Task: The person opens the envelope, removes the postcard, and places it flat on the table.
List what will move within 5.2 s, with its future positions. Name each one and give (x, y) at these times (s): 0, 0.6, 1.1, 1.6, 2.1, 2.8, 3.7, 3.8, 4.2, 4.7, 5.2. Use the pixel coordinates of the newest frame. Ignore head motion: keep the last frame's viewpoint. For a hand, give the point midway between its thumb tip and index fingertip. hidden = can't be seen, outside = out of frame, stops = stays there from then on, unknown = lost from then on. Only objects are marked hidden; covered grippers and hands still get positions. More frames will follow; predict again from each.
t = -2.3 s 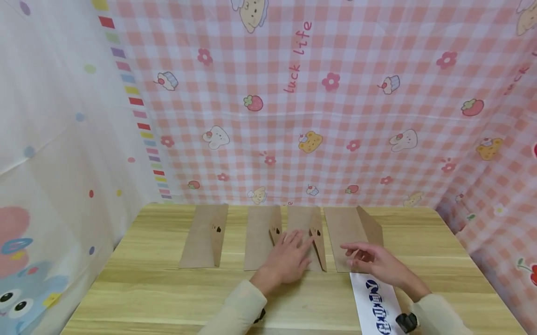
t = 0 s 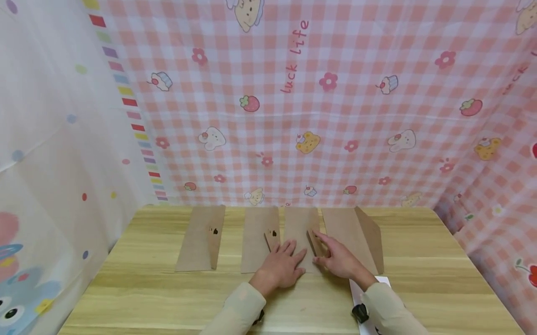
right hand: (310, 240) (311, 240) (312, 239) (315, 241) (317, 241) (323, 239) (327, 239) (326, 239) (324, 234) (321, 227) (320, 227)

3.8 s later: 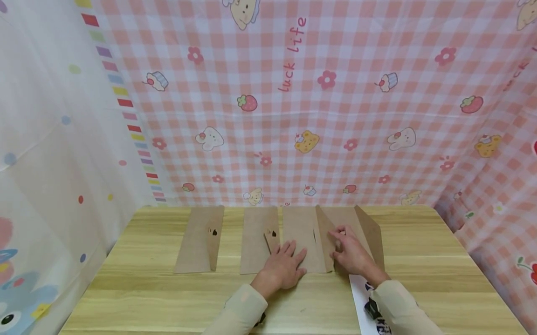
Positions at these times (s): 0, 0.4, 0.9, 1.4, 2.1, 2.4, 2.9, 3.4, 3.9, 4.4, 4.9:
right hand: (326, 239) (324, 234) (321, 227) stops

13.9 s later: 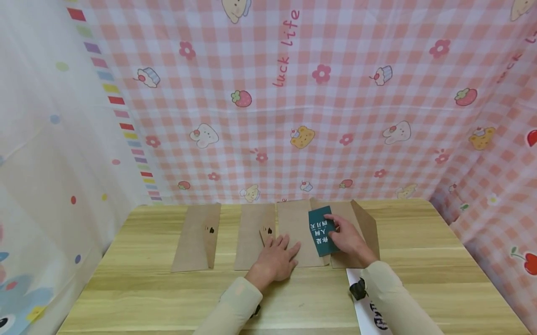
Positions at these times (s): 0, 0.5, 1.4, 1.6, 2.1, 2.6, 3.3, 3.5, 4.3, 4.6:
teal postcard with white characters: (323, 232) (325, 231) (330, 231) (331, 231) (333, 229) (336, 229) (338, 237) (339, 241) (339, 254) (338, 258)
right hand: (323, 221) (327, 220) (332, 223) (332, 223) (335, 219) (340, 219) (343, 226) (343, 229) (343, 241) (342, 246)

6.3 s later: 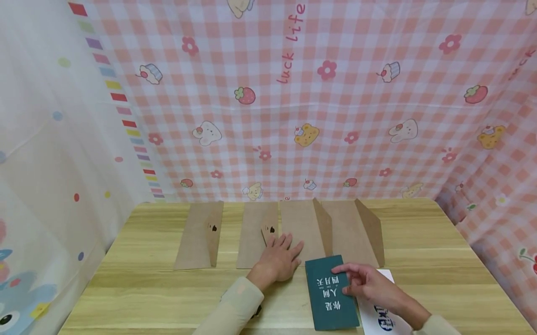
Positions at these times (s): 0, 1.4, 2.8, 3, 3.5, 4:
teal postcard with white characters: (331, 292) (325, 300) stops
right hand: (332, 275) (326, 286) (325, 286) stops

